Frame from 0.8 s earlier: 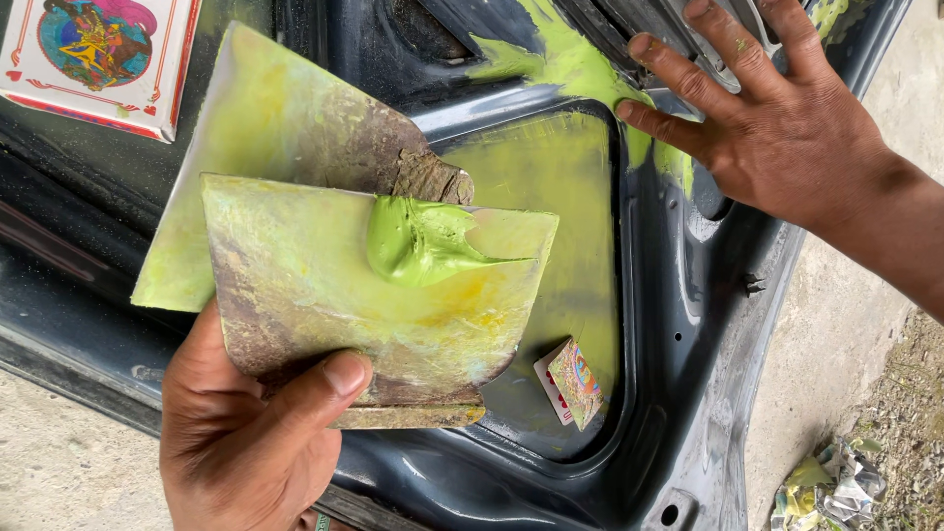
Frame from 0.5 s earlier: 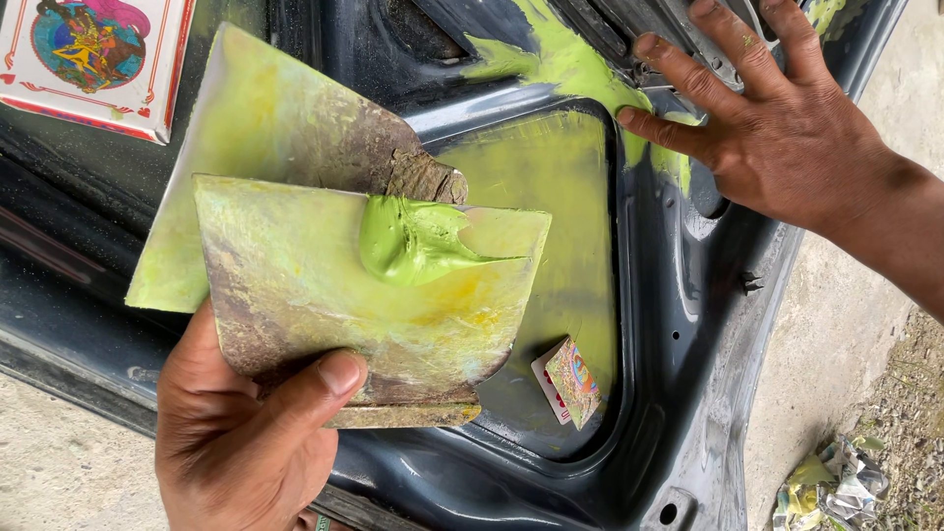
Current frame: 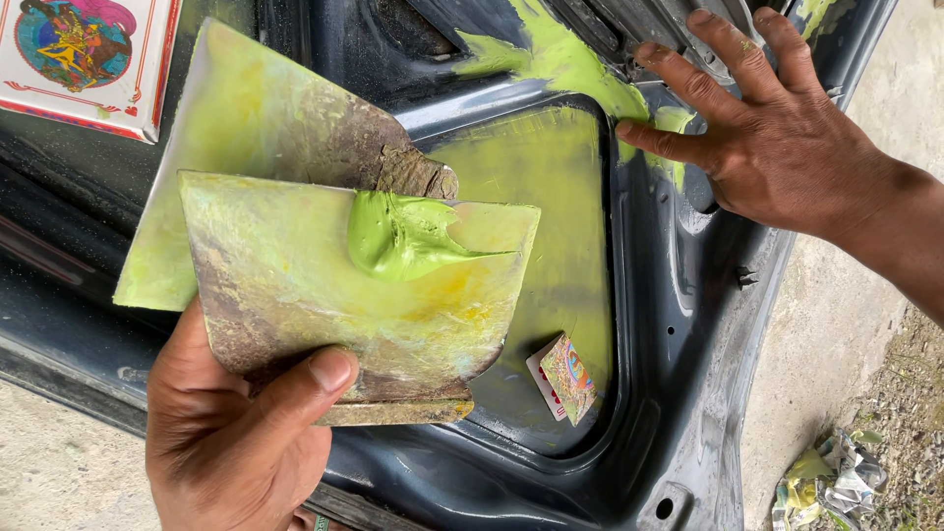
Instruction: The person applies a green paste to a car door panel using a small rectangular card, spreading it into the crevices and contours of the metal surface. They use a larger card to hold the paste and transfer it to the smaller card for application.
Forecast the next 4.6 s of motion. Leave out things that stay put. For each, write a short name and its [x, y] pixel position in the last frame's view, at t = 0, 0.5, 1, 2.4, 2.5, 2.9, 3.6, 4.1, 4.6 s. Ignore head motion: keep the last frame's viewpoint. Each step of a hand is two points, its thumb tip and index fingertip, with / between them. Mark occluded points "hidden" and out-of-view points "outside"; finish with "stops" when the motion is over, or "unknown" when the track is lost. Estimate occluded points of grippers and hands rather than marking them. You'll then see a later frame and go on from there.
pair of metal scraper plates with green paste: [327, 246] [324, 244] [332, 229] [539, 303] [513, 273] [491, 250] [303, 218] [317, 226] [321, 229]
left hand: [338, 369]/[274, 248] [336, 364]/[270, 242] [339, 346]/[279, 216] [493, 384]/[483, 270] [482, 355]/[460, 257] [459, 359]/[402, 253] [315, 338]/[241, 213] [324, 347]/[256, 224] [330, 348]/[264, 225]
right hand: [724, 137]/[623, 137] [736, 173]/[627, 164] [730, 199]/[631, 198] outside/[743, 408] outside/[815, 405] [654, 428]/[622, 342] [661, 157]/[626, 90] [673, 142]/[636, 93] [667, 138]/[628, 106]

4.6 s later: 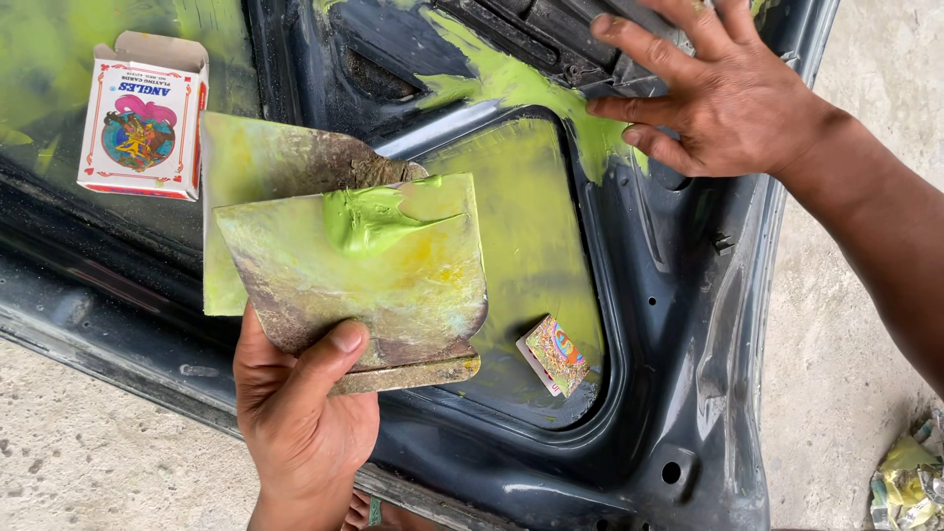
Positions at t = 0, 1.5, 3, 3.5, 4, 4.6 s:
pair of metal scraper plates with green paste: [339, 251] [356, 248] [319, 185] [843, 519] outside outside
small folded patterned playing card: [553, 354] [553, 354] [553, 354] [553, 354] [555, 357] outside
left hand: [354, 339]/[300, 254] [365, 332]/[313, 248] [332, 288]/[262, 170] unknown
right hand: [629, 136]/[592, 115] [695, 106]/[628, 82] unknown

